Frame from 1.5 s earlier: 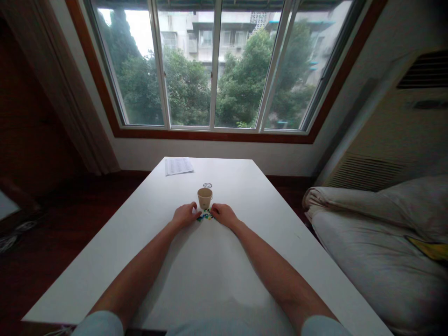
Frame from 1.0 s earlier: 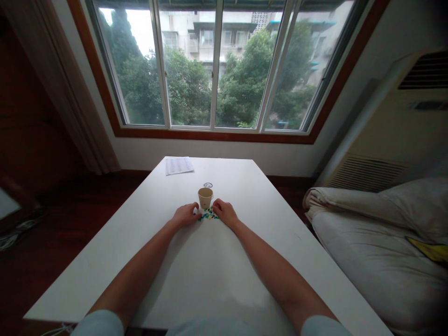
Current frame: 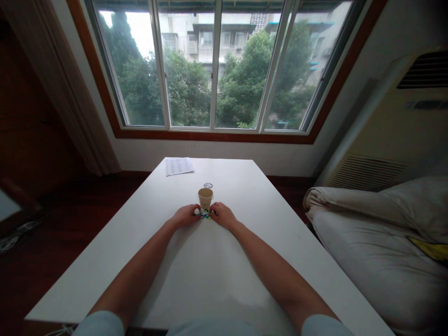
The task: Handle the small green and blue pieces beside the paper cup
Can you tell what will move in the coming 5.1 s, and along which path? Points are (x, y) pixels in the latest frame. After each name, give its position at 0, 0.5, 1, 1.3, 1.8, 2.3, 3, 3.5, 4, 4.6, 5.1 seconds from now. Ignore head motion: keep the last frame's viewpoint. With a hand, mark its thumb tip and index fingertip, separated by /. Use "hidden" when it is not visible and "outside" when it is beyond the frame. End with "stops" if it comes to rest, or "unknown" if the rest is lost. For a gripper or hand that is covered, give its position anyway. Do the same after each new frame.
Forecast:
left hand: (201, 217)/(200, 212) (201, 217)/(201, 212) (201, 214)/(203, 212) (202, 214)/(203, 212) (201, 214)/(203, 214) (200, 211)/(202, 211) (198, 209)/(201, 210) (199, 210)/(203, 209) (201, 210)/(205, 211) (200, 205)/(203, 204) (200, 205)/(204, 202)
right hand: (211, 215)/(211, 213) (213, 212)/(211, 211) (213, 212)/(215, 212) (210, 214)/(214, 213) (212, 213)/(214, 212) (214, 210)/(214, 211) (219, 204)/(214, 204) (213, 204)/(211, 192) (212, 205)/(210, 195) (214, 209)/(210, 206) (212, 210)/(210, 210)

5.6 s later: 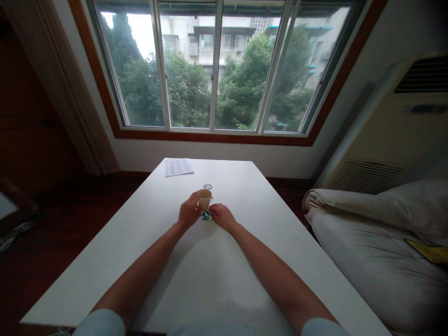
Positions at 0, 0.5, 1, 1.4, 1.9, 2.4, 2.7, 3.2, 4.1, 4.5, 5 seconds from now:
left hand: (202, 202)/(204, 192) (206, 207)/(209, 195) (199, 206)/(202, 203) (198, 211)/(199, 208) (203, 214)/(206, 212) (204, 215)/(207, 212) (198, 209)/(201, 209) (204, 214)/(207, 211) (196, 209)/(199, 209) (196, 211)/(197, 212) (195, 218)/(198, 213)
right hand: (211, 212)/(208, 212) (211, 212)/(209, 213) (210, 213)/(208, 211) (208, 215)/(206, 214) (220, 211)/(216, 209) (220, 210)/(215, 210) (219, 213)/(215, 210) (214, 218)/(211, 210) (210, 223)/(209, 209) (210, 218)/(209, 210) (217, 221)/(216, 212)

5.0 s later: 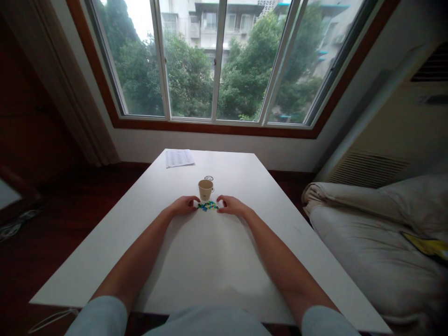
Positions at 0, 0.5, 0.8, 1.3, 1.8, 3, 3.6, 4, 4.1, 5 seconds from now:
right hand: (219, 212)/(218, 203) (219, 204)/(217, 204) (219, 203)/(217, 204) (217, 203)/(216, 202) (217, 203)/(217, 203) (221, 198)/(219, 199) (223, 194)/(218, 189) (213, 199)/(212, 186) (213, 200)/(212, 187) (222, 207)/(222, 205)

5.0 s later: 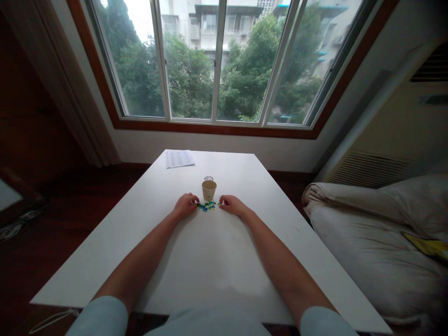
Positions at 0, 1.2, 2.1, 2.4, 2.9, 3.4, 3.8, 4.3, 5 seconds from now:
right hand: (222, 207)/(221, 205) (220, 202)/(218, 203) (218, 204)/(215, 203) (216, 204)/(215, 203) (218, 203)/(217, 202) (220, 199)/(219, 200) (219, 199)/(219, 200) (221, 197)/(219, 198) (221, 196)/(216, 196)

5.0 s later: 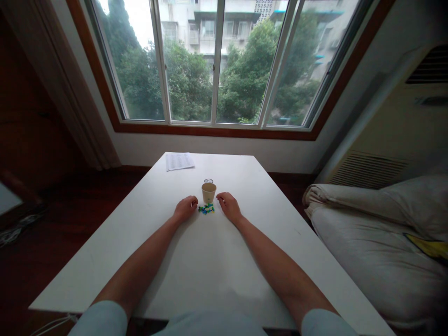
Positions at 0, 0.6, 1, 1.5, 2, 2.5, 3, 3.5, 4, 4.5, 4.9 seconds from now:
left hand: (194, 205)/(197, 205) (193, 203)/(197, 204) (193, 204)/(198, 203) (194, 200)/(200, 193) (203, 202)/(207, 188) (203, 204)/(209, 190) (199, 201)/(203, 193) (198, 205)/(201, 206) (201, 207)/(203, 208) stops
right hand: (221, 199)/(216, 199) (218, 198)/(216, 188) (214, 202)/(211, 190) (219, 198)/(217, 188) (222, 195)/(219, 191) (220, 197)/(218, 198) (213, 209)/(211, 205) (213, 209)/(212, 206) (213, 208)/(213, 207) (213, 207)/(212, 207) (210, 212)/(210, 207)

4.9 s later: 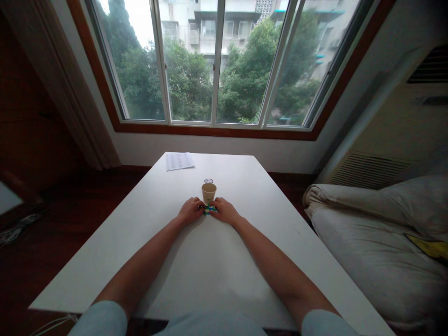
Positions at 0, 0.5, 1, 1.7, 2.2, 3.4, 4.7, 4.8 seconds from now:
left hand: (203, 209)/(205, 208) (203, 210)/(205, 208) (203, 209)/(205, 208) (203, 209)/(206, 208) (201, 209)/(206, 208) (202, 208)/(206, 208) (201, 209)/(205, 198) (201, 209)/(205, 196)
right hand: (210, 212)/(210, 207) (212, 211)/(210, 209) (213, 210)/(212, 209) (216, 203)/(214, 203) (220, 198)/(216, 193) (214, 201)/(213, 190) (217, 200)/(219, 187) (217, 200)/(218, 187)

